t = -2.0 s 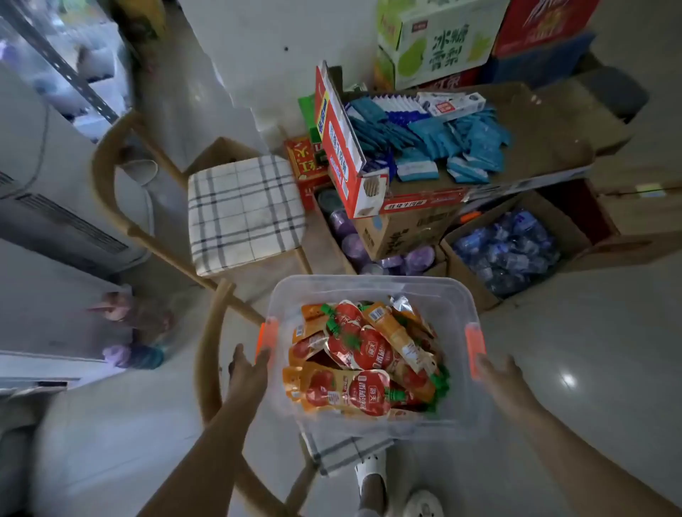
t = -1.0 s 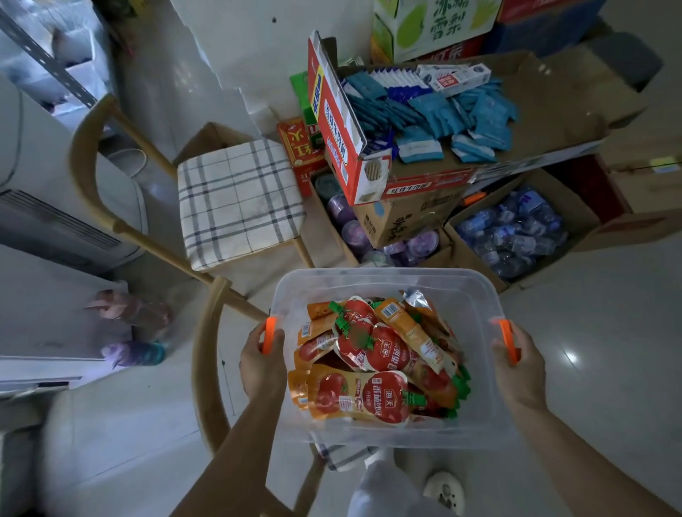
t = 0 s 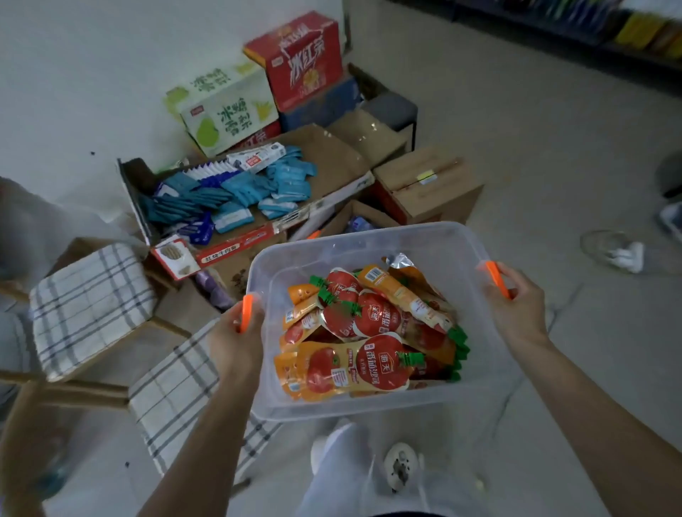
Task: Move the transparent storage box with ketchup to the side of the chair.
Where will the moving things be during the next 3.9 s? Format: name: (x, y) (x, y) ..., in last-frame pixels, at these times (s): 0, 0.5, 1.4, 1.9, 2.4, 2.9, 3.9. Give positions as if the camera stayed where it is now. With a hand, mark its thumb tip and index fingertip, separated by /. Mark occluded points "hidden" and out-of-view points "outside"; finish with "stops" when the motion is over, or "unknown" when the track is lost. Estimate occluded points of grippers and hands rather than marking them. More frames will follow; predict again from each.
transparent storage box with orange latches: (373, 322) (491, 200) (659, 41) outside outside outside outside
left hand: (259, 299)/(260, 300) (402, 154)/(404, 164) (588, 9)/(580, 13) outside outside outside outside
right hand: (480, 267)/(481, 266) (598, 187)/(603, 183) outside outside outside outside outside

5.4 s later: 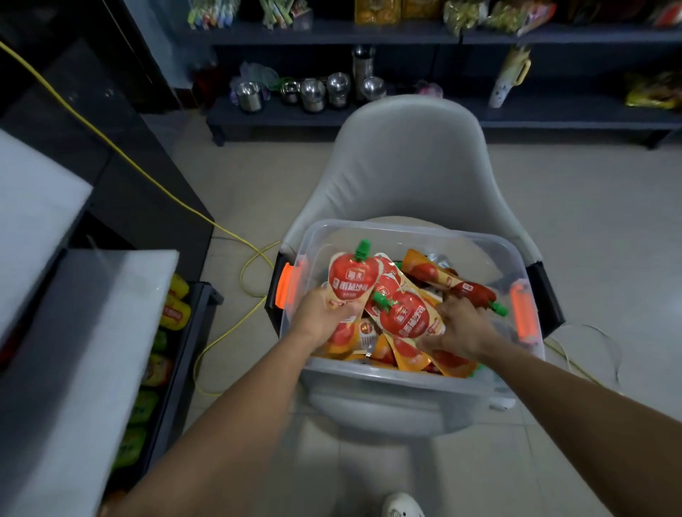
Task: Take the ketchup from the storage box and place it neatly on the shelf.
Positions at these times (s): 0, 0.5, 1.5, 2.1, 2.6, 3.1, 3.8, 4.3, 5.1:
ketchup pouch with green cap: (347, 298) (302, 295) hidden hidden hidden hidden hidden hidden hidden
ketchup pouch with green cap: (420, 330) (418, 292) hidden hidden hidden hidden hidden hidden hidden
left hand: (362, 306)/(355, 299) (317, 273)/(307, 269) unknown
right hand: (412, 340)/(427, 319) (400, 288)/(407, 270) unknown

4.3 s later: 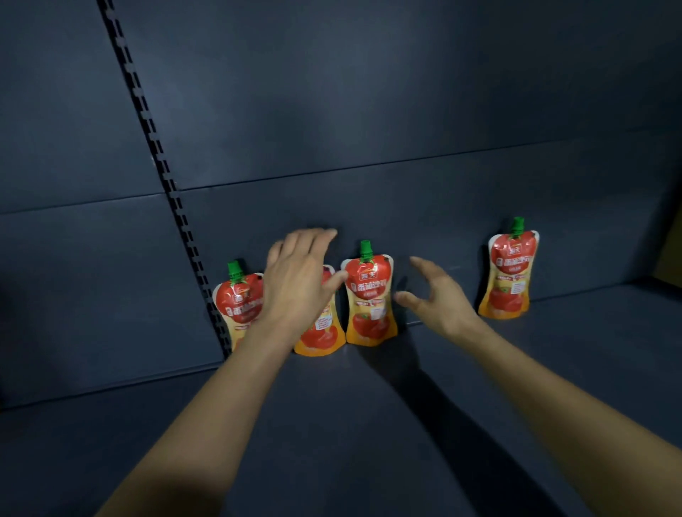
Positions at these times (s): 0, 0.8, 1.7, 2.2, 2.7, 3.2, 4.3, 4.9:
ketchup pouch with green cap: hidden hidden hidden hidden hidden hidden outside (616, 373)
left hand: (344, 270)/(330, 229) outside unknown

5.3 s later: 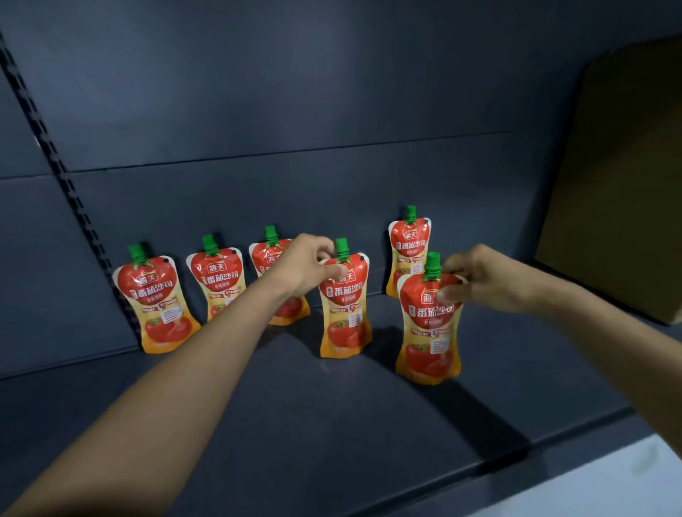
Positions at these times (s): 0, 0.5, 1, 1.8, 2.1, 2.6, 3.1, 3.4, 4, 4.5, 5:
ketchup pouch with green cap: (344, 304) (339, 276) (328, 272) stops
ketchup pouch with green cap: (429, 327) (418, 298) (407, 290) (382, 291) (364, 300) (360, 295) (403, 276) (422, 259) (416, 259) stops
ketchup pouch with green cap: (408, 254) (408, 254) (408, 254) (408, 254) (398, 259) (377, 260) stops
left hand: (347, 269)/(339, 262) (329, 245)/(323, 242) (343, 219)/(335, 202) (382, 252)/(375, 254) (360, 260)/(349, 266) (356, 257)/(351, 261) (397, 237)/(395, 239) (375, 231)/(370, 204) (372, 234)/(370, 206) (408, 258)/(391, 213) (577, 419)/(552, 366)
right hand: (434, 295)/(433, 292) (423, 265)/(423, 268) (410, 257)/(411, 259) (420, 224)/(431, 211) (407, 234)/(409, 235) (394, 224)/(399, 221) (410, 250)/(406, 252) (432, 236)/(430, 239) (427, 238)/(422, 239) (437, 266)/(451, 244) (623, 432)/(625, 395)

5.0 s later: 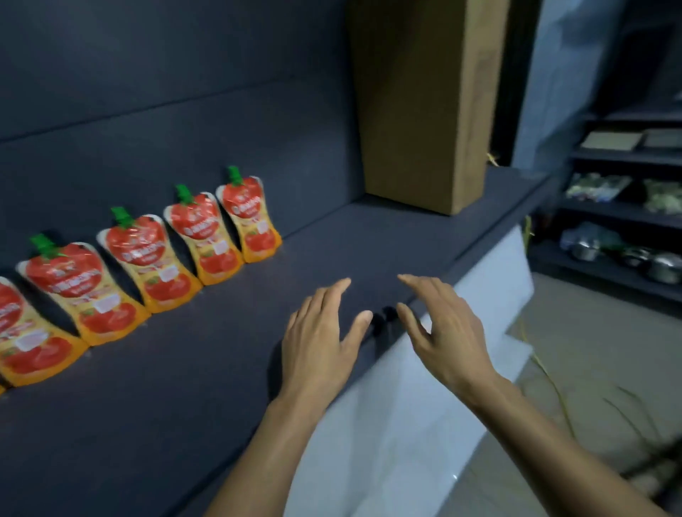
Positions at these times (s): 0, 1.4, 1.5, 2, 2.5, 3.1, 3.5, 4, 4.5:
left hand: (367, 311)/(349, 276) outside outside outside outside outside outside outside outside
right hand: (400, 306)/(398, 278) outside outside outside outside outside outside outside/(33, 399) outside

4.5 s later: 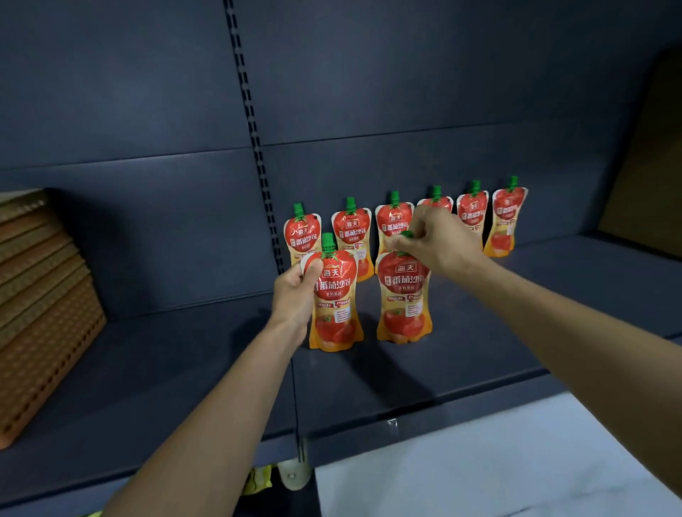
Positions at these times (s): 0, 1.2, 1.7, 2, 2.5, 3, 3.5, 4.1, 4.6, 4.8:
ketchup pouch with green cap: (334, 300) (313, 261) (313, 261) (314, 262) (314, 262) hidden hidden hidden hidden hidden
ketchup pouch with green cap: (404, 295) (360, 253) (360, 255) (361, 254) (361, 254) hidden hidden hidden hidden hidden
left hand: (320, 259)/(328, 260) (321, 278)/(315, 265) (321, 280)/(310, 268) (306, 295)/(282, 281) (485, 400)/(473, 366) outside outside outside outside outside
right hand: (385, 238)/(418, 240) (360, 272)/(360, 260) (360, 275)/(365, 262) (370, 291)/(377, 274) (529, 404)/(526, 376) outside unknown

